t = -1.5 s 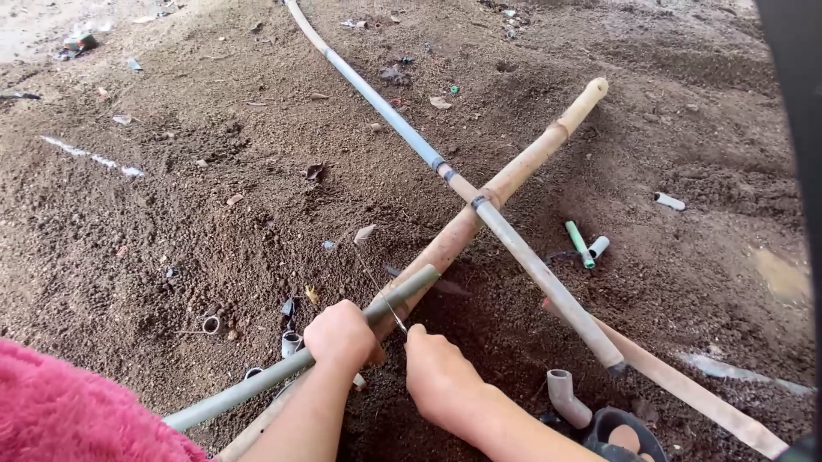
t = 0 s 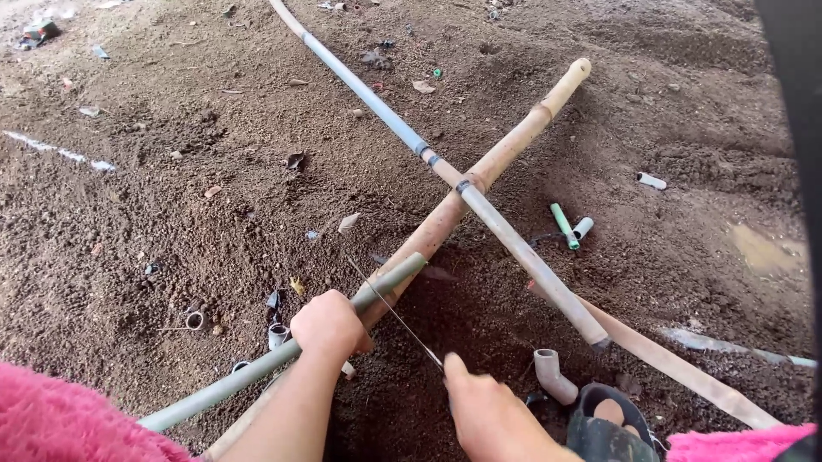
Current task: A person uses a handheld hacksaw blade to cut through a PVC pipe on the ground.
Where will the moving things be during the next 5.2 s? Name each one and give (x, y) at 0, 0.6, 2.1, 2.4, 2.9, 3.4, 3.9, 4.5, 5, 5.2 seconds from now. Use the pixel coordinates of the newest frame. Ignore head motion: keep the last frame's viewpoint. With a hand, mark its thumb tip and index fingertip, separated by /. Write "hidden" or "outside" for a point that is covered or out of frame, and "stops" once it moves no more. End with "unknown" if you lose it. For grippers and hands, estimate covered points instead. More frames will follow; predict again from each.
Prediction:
grey-green PVC pipe: (283, 355) (283, 353) (286, 354) (280, 351) (285, 349) (283, 350) (282, 347) (290, 347) (288, 345) (295, 343)
hacksaw blade with black handle: (406, 326) (376, 289) (379, 294) (405, 328) (407, 332) (410, 336) (405, 328) (388, 292) (398, 309) (382, 284)
right hand: (468, 399)/(459, 388) (437, 361)/(429, 348) (422, 346)/(424, 350) (456, 397)/(462, 398) (448, 397)/(456, 395) (453, 407)/(461, 400) (443, 394)/(452, 388) (420, 341)/(431, 355) (435, 361)/(442, 369) (411, 336)/(419, 349)

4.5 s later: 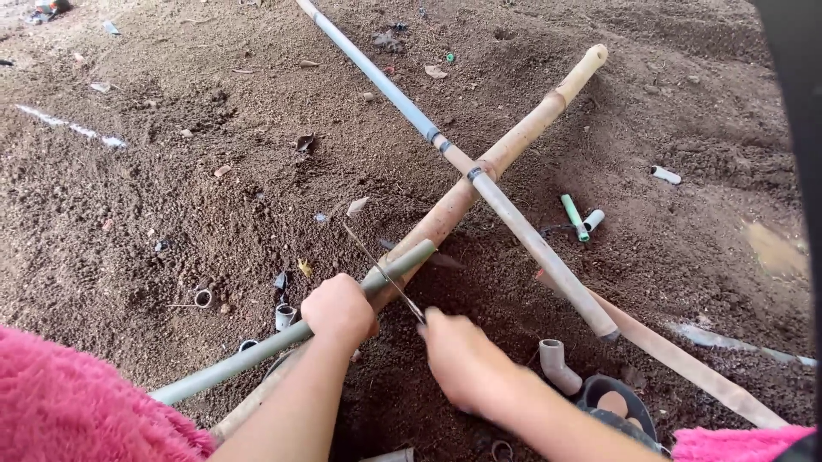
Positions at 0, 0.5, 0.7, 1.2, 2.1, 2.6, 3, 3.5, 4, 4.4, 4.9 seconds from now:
hacksaw blade with black handle: (392, 282) (402, 299) (386, 274) (411, 315) (379, 266) (395, 257) (407, 305) (390, 281) (392, 285) (391, 282) (402, 299)
right hand: (423, 332)/(434, 346) (438, 351)/(445, 359) (415, 327)/(422, 339) (446, 376)/(452, 394) (438, 343)/(403, 271) (448, 345)/(418, 259) (465, 398)/(437, 320) (453, 360)/(411, 292) (451, 356)/(405, 291) (443, 350)/(409, 294) (450, 360)/(417, 310)

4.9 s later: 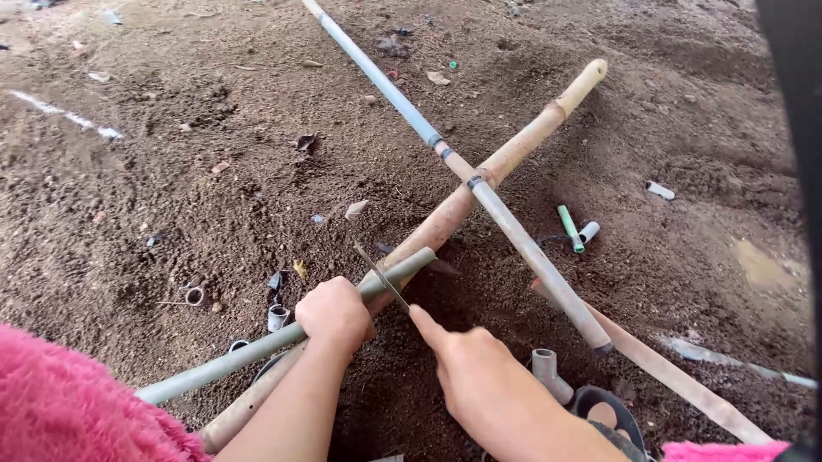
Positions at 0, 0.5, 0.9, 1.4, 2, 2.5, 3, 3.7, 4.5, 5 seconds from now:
hacksaw blade with black handle: (401, 302) (410, 315) (399, 306) (405, 313) (390, 289) (387, 284) (385, 281) (385, 286) (387, 293) (392, 301)
right hand: (447, 363)/(415, 312) (462, 380)/(427, 332) (447, 373)/(414, 321) (453, 392)/(421, 333) (433, 354)/(407, 304) (424, 342)/(402, 291) (444, 371)/(415, 310) (430, 352)/(400, 292) (437, 374)/(407, 304) (442, 385)/(413, 316)

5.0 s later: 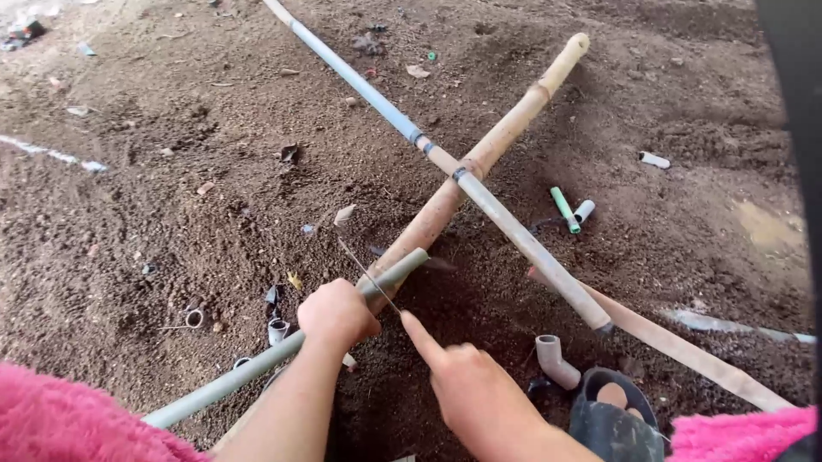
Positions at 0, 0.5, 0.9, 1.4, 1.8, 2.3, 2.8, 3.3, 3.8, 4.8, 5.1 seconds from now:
hacksaw blade with black handle: (390, 302) (394, 308) (381, 290) (381, 288) (377, 285) (377, 279) (382, 280) (382, 290) (399, 299) (387, 291) (387, 297)
left hand: (365, 334)/(353, 326) (364, 331)/(351, 321) (367, 330)/(352, 322) (367, 333)/(355, 327) (368, 333)/(353, 322) (356, 307)/(359, 286) (363, 304)/(373, 305) (364, 302)/(366, 306) (357, 302)/(360, 303) (365, 304)/(364, 304) (360, 300)/(357, 302)
right hand: (447, 383)/(412, 315) (454, 392)/(416, 324) (434, 363)/(400, 299) (434, 361)/(399, 298) (425, 349)/(392, 292) (427, 341)/(395, 287) (440, 347)/(399, 288) (438, 355)/(399, 293) (470, 378)/(416, 310) (440, 349)/(403, 305) (439, 358)/(401, 305)

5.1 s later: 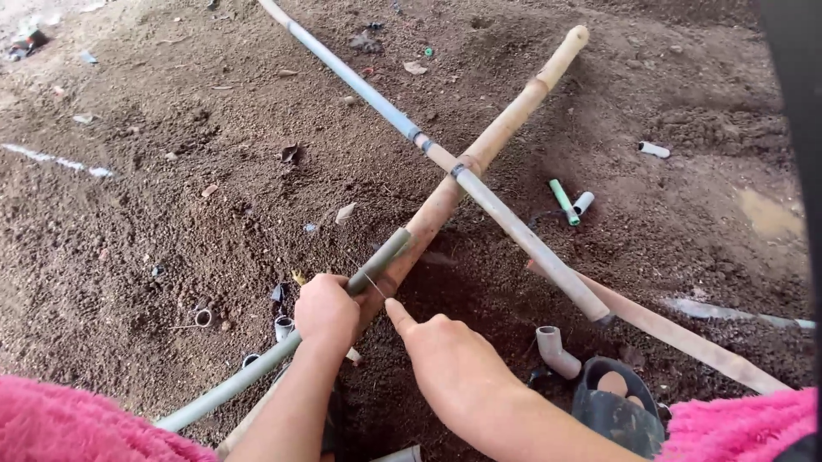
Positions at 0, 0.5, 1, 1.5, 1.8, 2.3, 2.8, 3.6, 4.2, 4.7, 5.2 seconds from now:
hacksaw blade with black handle: (380, 293) (374, 287) (379, 293) (379, 290) (370, 279) (371, 279) (372, 280) (432, 333) (437, 324) (439, 323) (411, 336)
left hand: (359, 298)/(356, 299) (362, 303)/(358, 302) (368, 302)/(361, 306) (367, 302)/(360, 305) (369, 301)/(360, 304) (366, 295)/(361, 301) (364, 297)/(359, 303) (363, 302)/(368, 306) (362, 314)/(354, 313) (370, 311)/(364, 315) (352, 312)/(353, 317)
right hand: (433, 351)/(395, 300) (421, 333)/(389, 305) (432, 349)/(397, 306) (423, 338)/(398, 306) (414, 319)/(382, 279) (416, 322)/(384, 286) (430, 336)/(391, 280) (490, 394)/(493, 419) (507, 358)/(513, 394) (495, 366)/(517, 382) (442, 407)/(443, 439)

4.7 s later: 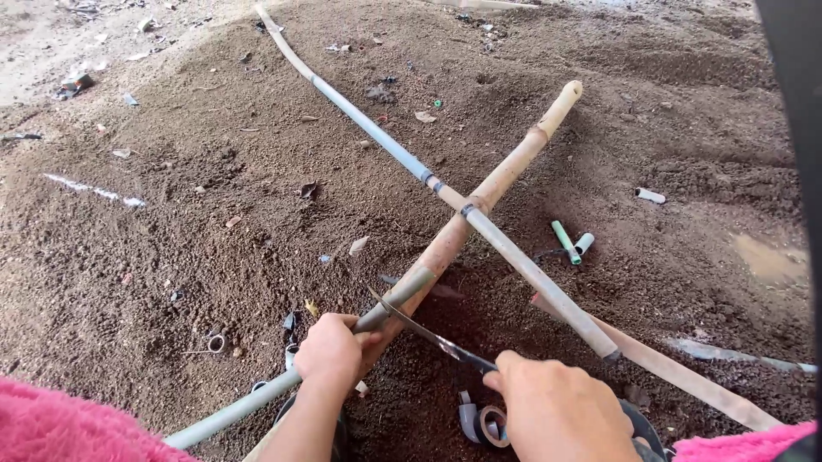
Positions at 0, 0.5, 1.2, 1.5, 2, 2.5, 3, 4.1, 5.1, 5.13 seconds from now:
hacksaw blade with black handle: (439, 341) (412, 359) (453, 304) (427, 301) (425, 326) (411, 340) (424, 354) (419, 351) (421, 341) (421, 341)
left hand: (373, 334)/(367, 338) (355, 334)/(356, 339) (356, 341)/(355, 341) (358, 340)/(357, 339) (358, 341)/(357, 341) (364, 333)/(353, 336) (356, 327)/(354, 333) (351, 325)/(354, 325) (360, 333)/(359, 328) (360, 333)/(360, 327)
right hand: (492, 382)/(513, 400) (441, 430)/outside (466, 343)/(478, 352) (457, 362)/(468, 366) (471, 404)/(475, 384) (480, 431)/(466, 377) (491, 439)/(491, 426) (485, 444)/(483, 425) (491, 437)/(482, 408) (485, 430)/(481, 406)

